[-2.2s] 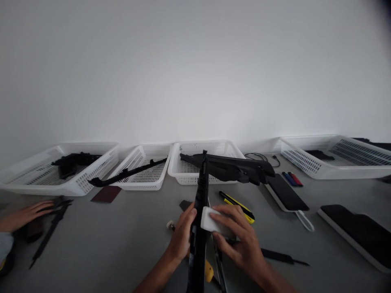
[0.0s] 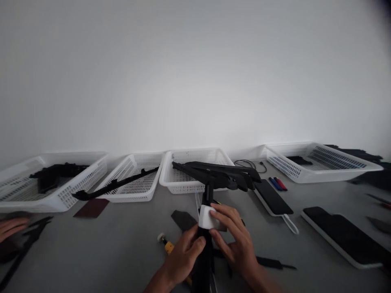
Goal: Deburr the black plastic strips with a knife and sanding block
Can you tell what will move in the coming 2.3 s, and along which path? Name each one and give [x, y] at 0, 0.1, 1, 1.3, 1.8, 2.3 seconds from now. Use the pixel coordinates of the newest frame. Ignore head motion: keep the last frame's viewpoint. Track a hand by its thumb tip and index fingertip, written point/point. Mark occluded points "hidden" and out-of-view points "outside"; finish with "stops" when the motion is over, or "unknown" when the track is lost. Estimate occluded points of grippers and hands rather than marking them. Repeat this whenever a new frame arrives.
white and gray sanding block: [210, 218] [208, 216] [218, 207] [223, 203] [227, 201] [219, 204]
left hand: [206, 235]/[212, 228] [207, 237]/[213, 227] [218, 255]/[217, 259] [216, 253]/[211, 262] [213, 257]/[205, 271] [200, 246]/[203, 251]
right hand: [215, 226]/[210, 212] [213, 224]/[209, 211] [222, 212]/[218, 201] [227, 210]/[224, 198] [229, 209]/[226, 197] [222, 215]/[218, 204]

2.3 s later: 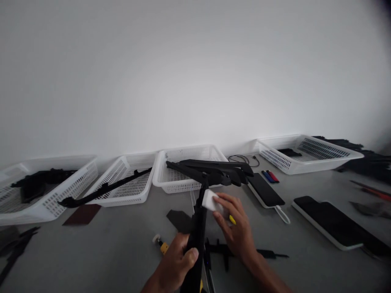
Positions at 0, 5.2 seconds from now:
long black plastic strip: [197, 236] [176, 234]
white and gray sanding block: [213, 202] [201, 275]
left hand: [195, 246]/[199, 250] [166, 215]/[173, 221]
right hand: [216, 213]/[212, 202] [198, 280]/[194, 255]

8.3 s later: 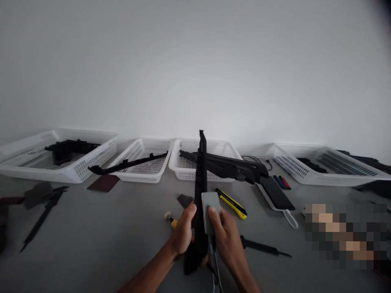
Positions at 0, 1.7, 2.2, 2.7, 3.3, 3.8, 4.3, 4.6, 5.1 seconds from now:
long black plastic strip: [199, 203] [200, 207] [199, 212] [201, 215] [197, 213] [198, 212] [202, 213] [199, 218] [202, 220]
white and gray sanding block: [211, 212] [207, 208] [205, 220] [209, 213] [210, 217] [209, 213] [214, 208] [209, 215] [213, 207]
left hand: [195, 203]/[205, 204] [195, 208]/[204, 201] [195, 208]/[205, 204] [193, 204]/[205, 204] [194, 201]/[201, 200] [200, 211]/[208, 204] [199, 213]/[205, 205] [198, 209]/[205, 199] [203, 216]/[206, 198]
right hand: [209, 212]/[200, 217] [206, 207]/[202, 223] [208, 209]/[205, 229] [207, 212]/[205, 230] [212, 211]/[211, 232] [214, 205]/[208, 224] [220, 201]/[218, 221] [213, 205]/[211, 224] [219, 200]/[216, 220]

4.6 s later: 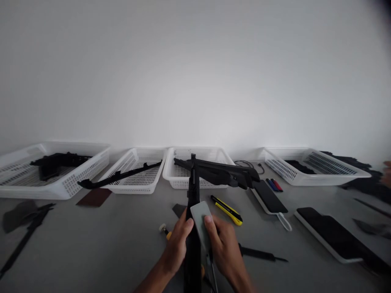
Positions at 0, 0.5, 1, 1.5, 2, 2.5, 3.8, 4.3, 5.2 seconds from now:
long black plastic strip: [193, 228] [197, 230] [198, 232] [200, 233] [203, 234] [197, 236] [202, 246] [207, 244] [206, 241]
white and gray sanding block: [203, 224] [207, 215] [210, 220] [211, 220] [213, 219] [208, 220] [214, 228] [222, 222] [216, 219]
left hand: [192, 218]/[199, 208] [197, 225]/[200, 206] [193, 219]/[197, 208] [192, 220]/[195, 208] [197, 225]/[200, 209] [194, 220]/[207, 210] [196, 223]/[212, 227] [206, 233]/[222, 226] [202, 226]/[213, 239]
right hand: [206, 213]/[206, 233] [212, 208]/[210, 228] [210, 211]/[211, 232] [212, 212]/[211, 233] [215, 214]/[213, 234] [210, 213]/[218, 232] [212, 220]/[231, 232] [217, 214]/[234, 224] [222, 210]/[217, 224]

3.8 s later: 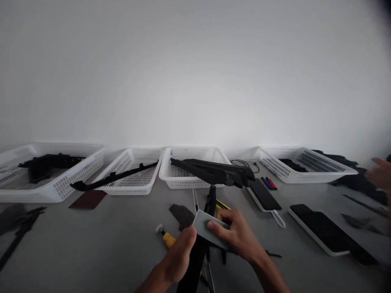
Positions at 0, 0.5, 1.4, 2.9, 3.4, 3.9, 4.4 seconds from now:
long black plastic strip: [199, 247] [205, 245] [204, 242] [203, 252] [194, 249] [193, 264] [184, 239]
white and gray sanding block: [211, 229] [219, 222] [213, 220] [212, 231] [209, 235] [201, 247] [200, 264]
left hand: [193, 224]/[210, 228] [204, 233]/[219, 227] [200, 227]/[211, 239] [210, 241]/[214, 251] [198, 228]/[202, 234] [196, 226]/[198, 240] [182, 209]/[189, 228]
right hand: [209, 220]/[228, 232] [215, 215]/[231, 224] [219, 210]/[215, 224] [215, 220]/[224, 234] [209, 226]/[219, 245] [205, 240]/[215, 256] [197, 255]/[210, 266]

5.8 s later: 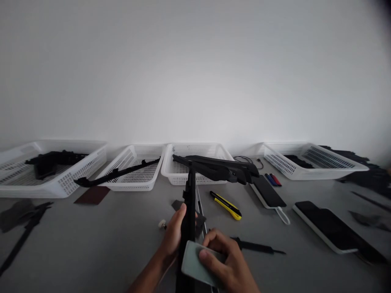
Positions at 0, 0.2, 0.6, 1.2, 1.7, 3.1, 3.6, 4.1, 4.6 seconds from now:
long black plastic strip: [188, 229] [192, 230] [191, 226] [187, 226] [189, 226] hidden [185, 212] stops
white and gray sanding block: [203, 264] [204, 256] [205, 247] [203, 256] [205, 250] [201, 248] [199, 254] [185, 274] [202, 263]
left hand: [186, 204]/[194, 219] [190, 206]/[193, 222] [190, 204]/[193, 228] [185, 201]/[192, 218] [187, 203]/[193, 221] unknown
right hand: [199, 245]/[204, 252] [199, 244]/[206, 252] [201, 230]/[207, 240] [197, 239]/[203, 251] [201, 234]/[205, 247] [205, 234]/[204, 221] [201, 248]/[196, 230] [196, 264]/[190, 241] [205, 253]/[204, 232]

